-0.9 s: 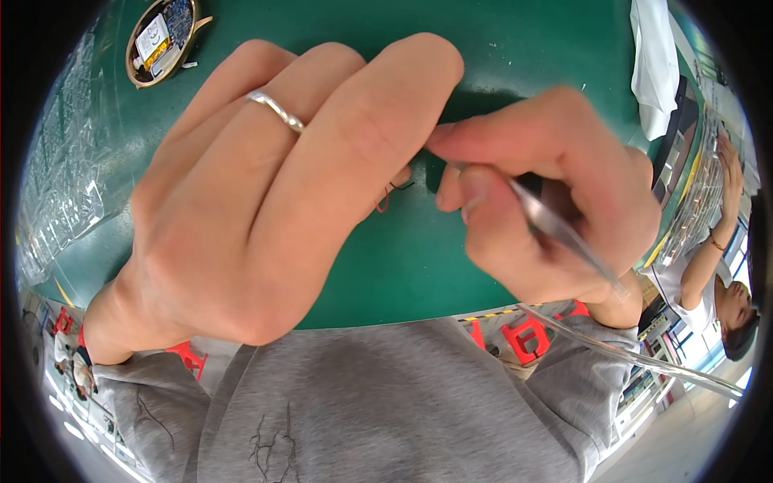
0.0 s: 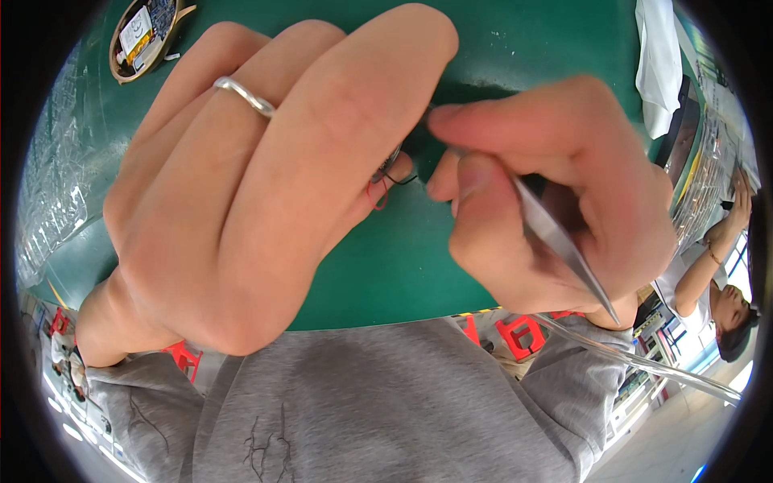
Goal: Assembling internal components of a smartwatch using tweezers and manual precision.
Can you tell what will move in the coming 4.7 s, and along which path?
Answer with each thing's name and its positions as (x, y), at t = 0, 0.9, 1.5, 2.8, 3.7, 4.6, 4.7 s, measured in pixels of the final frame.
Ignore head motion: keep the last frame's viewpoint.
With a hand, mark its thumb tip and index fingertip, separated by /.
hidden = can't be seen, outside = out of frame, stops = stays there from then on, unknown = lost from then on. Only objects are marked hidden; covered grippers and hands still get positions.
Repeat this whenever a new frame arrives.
round smartwatch case with red and black wires: (391, 162) (407, 133) (408, 145) (403, 148) (405, 141) (401, 158) (404, 159)
metal tweezers: (540, 220) (550, 179) (592, 127) (585, 165) (605, 214) (577, 122) (572, 118)
left hand: (327, 144)/(361, 45) (380, 178)/(427, 49) (375, 178)/(418, 47) (395, 196)/(411, 67) (392, 196)/(419, 66) (396, 207)/(403, 74) (397, 205)/(404, 73)
right hand: (504, 145)/(477, 117) (508, 157)/(481, 106) (510, 142)/(466, 102) (469, 147)/(436, 130) (464, 193)/(454, 169) (485, 137)/(465, 138) (484, 134)/(465, 138)

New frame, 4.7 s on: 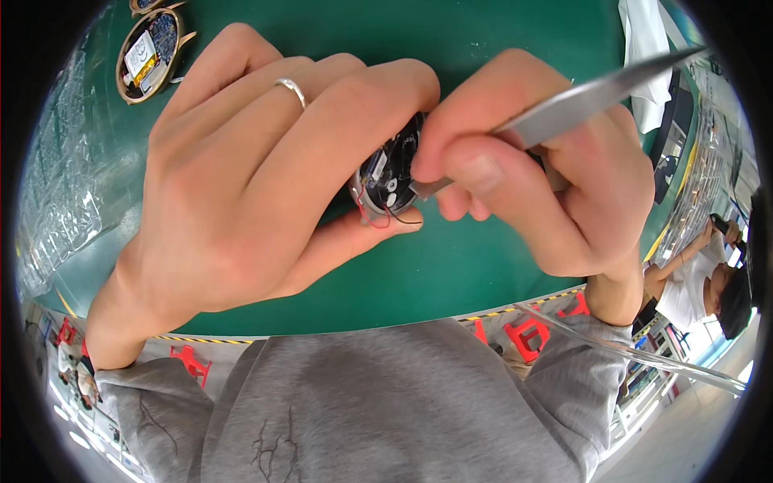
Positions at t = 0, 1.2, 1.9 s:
round smartwatch case with red and black wires: (390, 169) (375, 205) (390, 230)
metal tweezers: (550, 118) (526, 147) (535, 163)
left hand: (388, 214)/(384, 88) (405, 227)/(379, 105) (403, 220)/(352, 99)
right hand: (463, 141)/(447, 146) (442, 164)/(425, 174) (458, 166)/(437, 182)

